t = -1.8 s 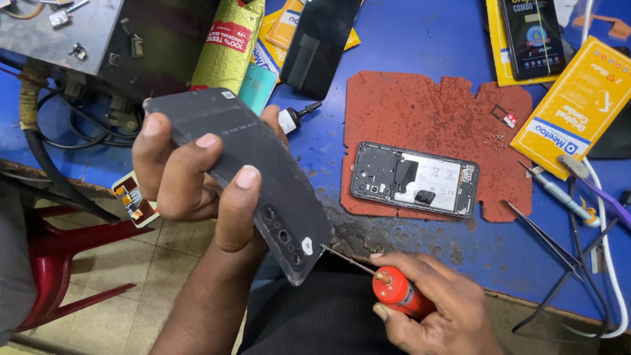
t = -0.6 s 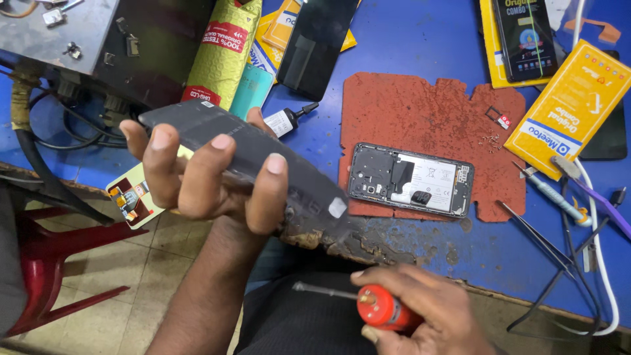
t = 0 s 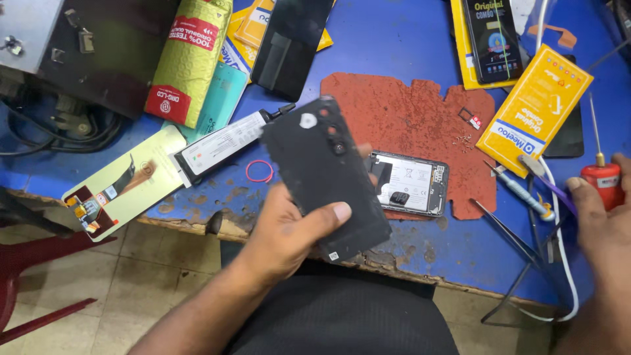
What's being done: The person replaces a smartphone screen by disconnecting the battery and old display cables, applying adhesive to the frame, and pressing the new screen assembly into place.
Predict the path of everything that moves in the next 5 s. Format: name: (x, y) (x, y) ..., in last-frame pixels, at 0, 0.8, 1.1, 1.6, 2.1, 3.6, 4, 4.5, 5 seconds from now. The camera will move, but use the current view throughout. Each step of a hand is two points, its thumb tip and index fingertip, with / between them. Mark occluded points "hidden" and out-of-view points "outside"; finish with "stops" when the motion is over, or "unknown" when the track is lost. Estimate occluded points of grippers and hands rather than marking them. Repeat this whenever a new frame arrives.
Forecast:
red rotary glue remover tool: (603, 187) (613, 198) stops
phone back cover: (325, 179) (386, 214) (400, 239) (423, 276) (520, 212) (374, 173) (377, 171) (379, 174) (382, 179)
smartphone with new screen: (399, 184) (399, 184) (399, 184) (399, 184) (399, 184) (355, 155) (357, 152) (364, 153) (374, 160)
left hand: (345, 207)/(357, 154) (394, 240)/(397, 231) (392, 280)/(379, 282) (409, 284)/(405, 284) unknown
right hand: (576, 181)/(615, 164) (410, 227)/(417, 224) (486, 213)/(481, 220) (467, 240)/(423, 206) (593, 212)/(504, 169) (368, 215)/(353, 180) (389, 205)/(353, 184) (389, 209)/(357, 188) (427, 220)/(411, 194)

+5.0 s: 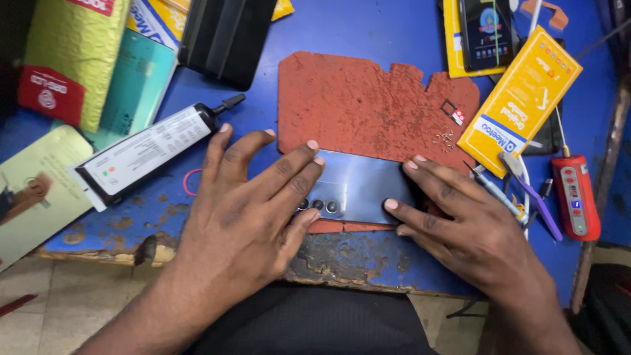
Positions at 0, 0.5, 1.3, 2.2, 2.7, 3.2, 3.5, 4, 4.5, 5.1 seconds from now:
phone back cover: (357, 189) (358, 190) (356, 192) (371, 187) (355, 192) (352, 191) (350, 192) (351, 192) (354, 193) (349, 190)
smartphone with new screen: (357, 191) (357, 192) (354, 194) (370, 188) (354, 193) stops
left hand: (315, 217)/(316, 166) (344, 225)/(337, 155) (368, 227)/(364, 162) (389, 228)/(396, 162) (341, 226)/(340, 156) (324, 223)/(315, 155) (323, 225)/(313, 154) (319, 223)/(315, 157) (323, 225)/(317, 156) (326, 227)/(317, 156)
right hand: (402, 233)/(388, 206) (402, 238)/(370, 222) (417, 235)/(407, 213) (403, 234)/(395, 209) (400, 236)/(392, 210) (395, 236)/(388, 212) (382, 235)/(367, 208) (389, 236)/(370, 208) (404, 237)/(395, 210) (364, 230)/(334, 201)

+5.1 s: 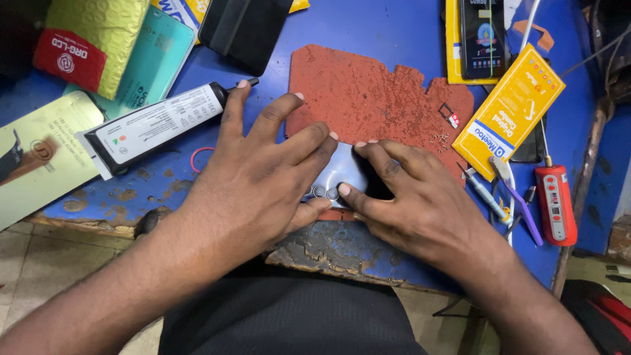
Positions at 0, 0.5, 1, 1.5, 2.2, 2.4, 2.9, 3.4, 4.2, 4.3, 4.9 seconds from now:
smartphone with new screen: (355, 180) (350, 181) (353, 180) (353, 179) (350, 177) (348, 183) (364, 199) (376, 191) (346, 192) (352, 191) (363, 184)
left hand: (332, 212)/(327, 143) (301, 206)/(304, 140) (307, 212)/(302, 158) (294, 229)/(294, 183) (289, 236)/(292, 196) (289, 234)/(293, 193) (331, 203)/(347, 179) (362, 210)/(370, 142) (362, 183)/(362, 152) (366, 182)/(368, 150) (315, 151)/(400, 166)
right hand: (365, 219)/(340, 189) (357, 220)/(344, 191) (354, 222)/(346, 188) (354, 218)/(346, 186) (353, 221)/(346, 189) (352, 232)/(346, 194) (383, 223)/(376, 186) (395, 214)/(400, 196) (376, 222)/(400, 178) (378, 222)/(410, 174) (385, 232)/(429, 167)

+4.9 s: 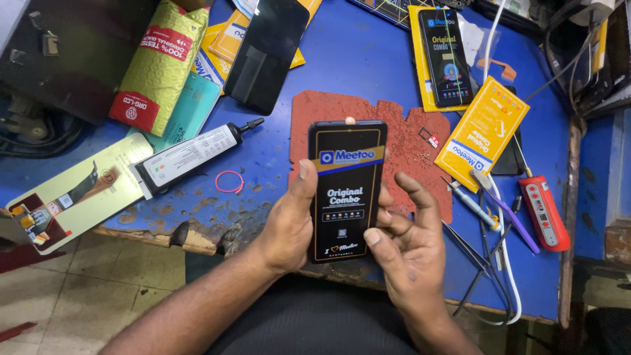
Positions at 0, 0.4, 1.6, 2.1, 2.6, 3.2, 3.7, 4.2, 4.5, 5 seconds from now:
smartphone with new screen: (346, 191) (338, 191) (335, 190) (352, 213) (342, 197) (332, 188) (341, 184) (337, 183) (333, 179) (330, 177)
left hand: (300, 160)/(372, 173) (289, 154)/(370, 154) (286, 158)/(360, 166) (317, 177)/(383, 207) (299, 167)/(364, 173) (282, 156)/(359, 165) (295, 154)/(368, 169) (290, 152)/(361, 164) (284, 150)/(353, 159) (280, 149)/(351, 158)
right hand: (372, 233)/(404, 178) (395, 231)/(413, 191) (389, 236)/(408, 201) (396, 241)/(396, 182) (355, 262)/(367, 225) (344, 268)/(353, 232) (374, 255)/(386, 225) (358, 263)/(366, 232) (338, 272)/(342, 239) (314, 280)/(312, 251)

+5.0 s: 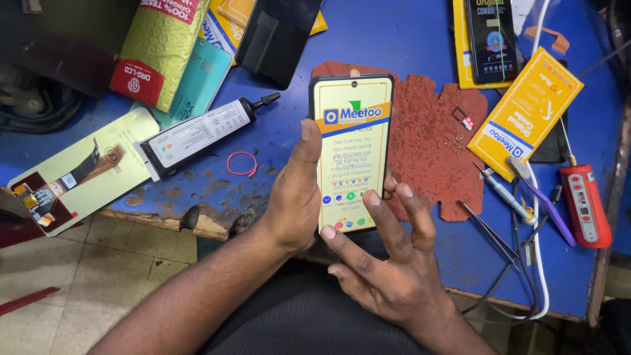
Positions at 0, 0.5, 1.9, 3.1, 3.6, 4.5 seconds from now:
smartphone with new screen: (352, 156) (353, 158) (351, 154) (349, 155) (350, 157) (366, 175)
left hand: (295, 122)/(376, 134) (298, 125)/(378, 140) (294, 124)/(377, 134) (295, 126)/(374, 129) (294, 128)/(371, 130) (324, 139)/(395, 157)
right hand: (328, 266)/(328, 237) (339, 258)/(343, 224) (343, 265)/(347, 234) (329, 267)/(330, 235) (342, 250)/(347, 218) (382, 227)/(398, 179)

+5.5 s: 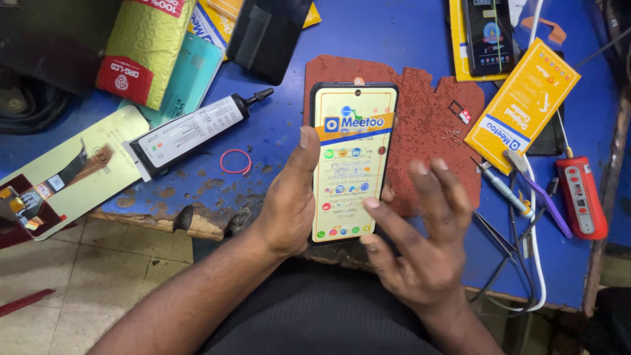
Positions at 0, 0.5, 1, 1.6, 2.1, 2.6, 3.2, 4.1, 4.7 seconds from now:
smartphone with new screen: (351, 163) (350, 159) (352, 162) (353, 163) (352, 163) (352, 163) (347, 162) (334, 155) (341, 154)
left hand: (297, 128)/(378, 141) (297, 127)/(371, 137) (301, 130)/(373, 136) (302, 131)/(370, 130) (303, 132)/(372, 143) (303, 131)/(371, 143) (295, 130)/(360, 128) (277, 130)/(353, 126) (285, 125)/(362, 134)
right hand: (358, 234)/(369, 201) (354, 244)/(363, 212) (350, 238)/(360, 201) (358, 227)/(374, 180) (357, 225)/(364, 191) (354, 227)/(364, 190) (327, 249)/(328, 214) (320, 262)/(318, 234) (338, 249)/(338, 225)

